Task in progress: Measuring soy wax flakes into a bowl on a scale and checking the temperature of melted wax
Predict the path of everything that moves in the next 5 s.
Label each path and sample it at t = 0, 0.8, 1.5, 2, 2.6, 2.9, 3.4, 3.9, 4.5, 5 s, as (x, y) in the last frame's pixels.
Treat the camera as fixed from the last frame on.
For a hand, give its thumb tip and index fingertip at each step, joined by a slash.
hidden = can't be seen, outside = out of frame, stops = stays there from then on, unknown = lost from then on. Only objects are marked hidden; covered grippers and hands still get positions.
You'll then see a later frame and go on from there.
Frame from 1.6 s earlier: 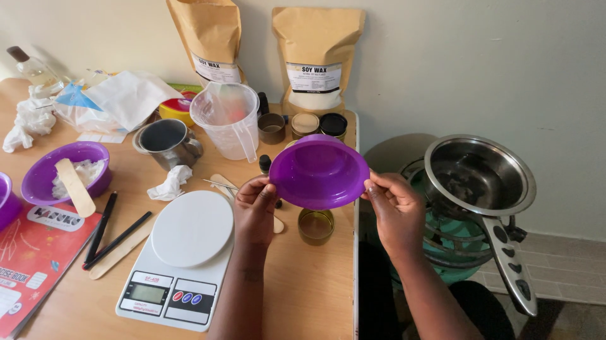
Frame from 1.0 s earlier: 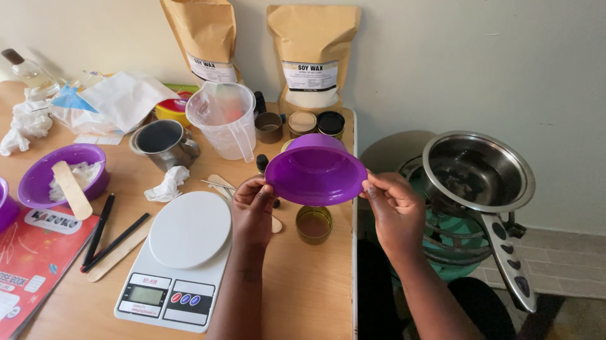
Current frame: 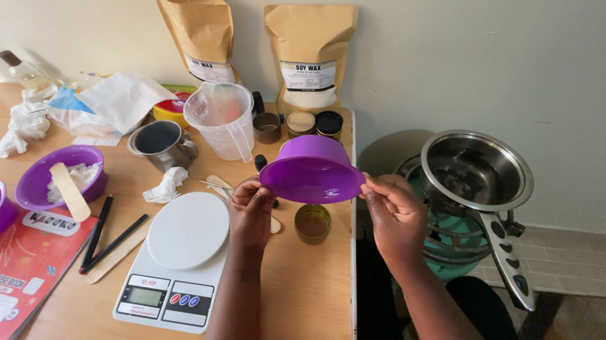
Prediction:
right hand: (363, 187)/(365, 178) (362, 189)/(363, 179) (361, 194)/(362, 187) (362, 197)/(362, 189) (362, 199)/(362, 191) stops

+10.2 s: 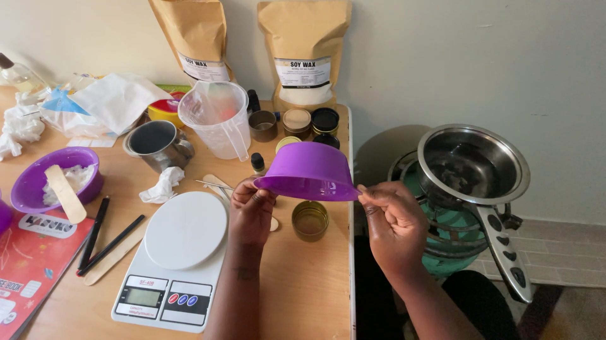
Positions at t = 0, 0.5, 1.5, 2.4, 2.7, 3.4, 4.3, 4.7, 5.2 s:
empty purple plastic bowl: (308, 173) (308, 172) (309, 172) (310, 173) (310, 173) (310, 173) (313, 173) (320, 173) (323, 171)
left hand: (265, 190)/(260, 188) (265, 190)/(260, 188) (266, 190)/(261, 188) (267, 192)/(261, 190) (267, 192)/(261, 191) (267, 192)/(261, 191) (269, 187)/(266, 183) (273, 179)/(273, 170) (273, 179)/(274, 169)
right hand: (364, 196)/(362, 193) (362, 196)/(361, 193) (364, 196)/(363, 193) (365, 198)/(364, 196) (363, 198)/(362, 196) (364, 196)/(363, 196) (362, 192)/(362, 190) (362, 187)/(364, 179) (360, 187)/(362, 181)

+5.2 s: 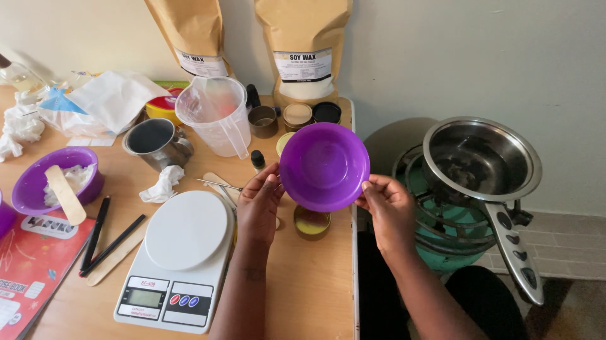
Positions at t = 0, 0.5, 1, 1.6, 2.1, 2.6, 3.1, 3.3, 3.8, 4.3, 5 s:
empty purple plastic bowl: (325, 167) (327, 168) (319, 166) (354, 159) (364, 252) (339, 282) (329, 272) (327, 273) (327, 277) (325, 281) (323, 284)
open gold candle tin: (312, 223) (312, 223) (312, 223) (312, 223) (313, 219) (318, 189) (324, 173) (323, 171) (314, 182) (316, 179) (312, 189)
left hand: (274, 177)/(275, 166) (280, 179)/(277, 159) (261, 177)/(266, 160) (313, 220)/(300, 181) (319, 238)/(316, 200) (318, 208)/(315, 173) (320, 191)/(330, 163) (319, 190)/(325, 159) (315, 199)/(317, 154) (308, 195)/(317, 165) (304, 206)/(312, 173)
right hand: (364, 184)/(366, 177) (364, 182)/(363, 178) (357, 177)/(356, 174) (395, 180)/(393, 176) (418, 267)/(412, 260) (392, 289)/(386, 281) (381, 278)/(375, 272) (380, 278)/(373, 273) (380, 284)/(374, 278) (378, 288)/(372, 281) (376, 289)/(370, 283)

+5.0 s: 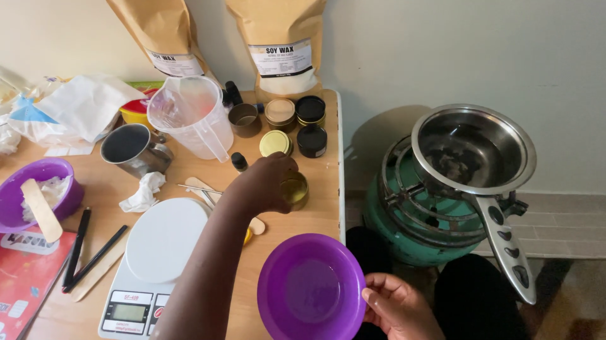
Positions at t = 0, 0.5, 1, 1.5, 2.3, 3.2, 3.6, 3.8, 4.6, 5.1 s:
empty purple plastic bowl: (312, 288) (312, 289) (312, 289) (312, 290) (315, 288) (316, 287) (317, 288) (317, 288) (323, 276) (303, 232)
open gold candle tin: (295, 191) (294, 188) (299, 198) (299, 194) (300, 192) (298, 199) (295, 195) (296, 205) (302, 175) (299, 164)
left hand: (287, 209)/(296, 174) (284, 212)/(298, 173) (291, 227)/(303, 181) (290, 211)/(300, 181) (293, 211)/(302, 181) (297, 217)/(303, 186) (296, 211)/(296, 181) (299, 224)/(295, 171) (299, 188)/(306, 163) (256, 187)/(246, 164)
right hand: (365, 292)/(359, 285) (366, 291)/(360, 285) (366, 292)/(361, 287) (366, 295)/(362, 287) (369, 293)/(363, 285) (369, 291)/(364, 284) (371, 292)/(365, 285) (371, 292)/(365, 285) (376, 280)/(370, 269) (350, 238)/(345, 236)

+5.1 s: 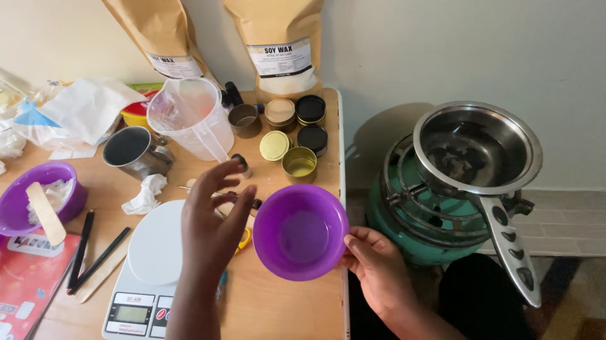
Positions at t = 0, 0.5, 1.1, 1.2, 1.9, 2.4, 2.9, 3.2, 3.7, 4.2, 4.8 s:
empty purple plastic bowl: (300, 232) (290, 223) (290, 223) (290, 223) (290, 223) (290, 223) (290, 223) (295, 211) (291, 204) (230, 293) (237, 283)
white digital kitchen scale: (151, 269) (151, 269) (167, 283) (169, 286) outside outside (249, 334) (254, 328) (247, 327) outside outside
left hand: (251, 189)/(240, 166) (131, 294)/(127, 289) (138, 262)/(125, 251) (141, 261)/(123, 249) (150, 328)/(139, 316) outside outside/(183, 318) (215, 326)/(194, 298) (210, 323)/(191, 292) outside/(184, 294) outside/(186, 312)
right hand: (348, 238)/(343, 236) (349, 251)/(343, 238) outside outside outside/(245, 320) (291, 325)/(282, 304) (344, 235)/(340, 231) (340, 217)/(340, 206) (334, 211)/(333, 209) (284, 278)/(281, 276) (285, 240)/(286, 240)

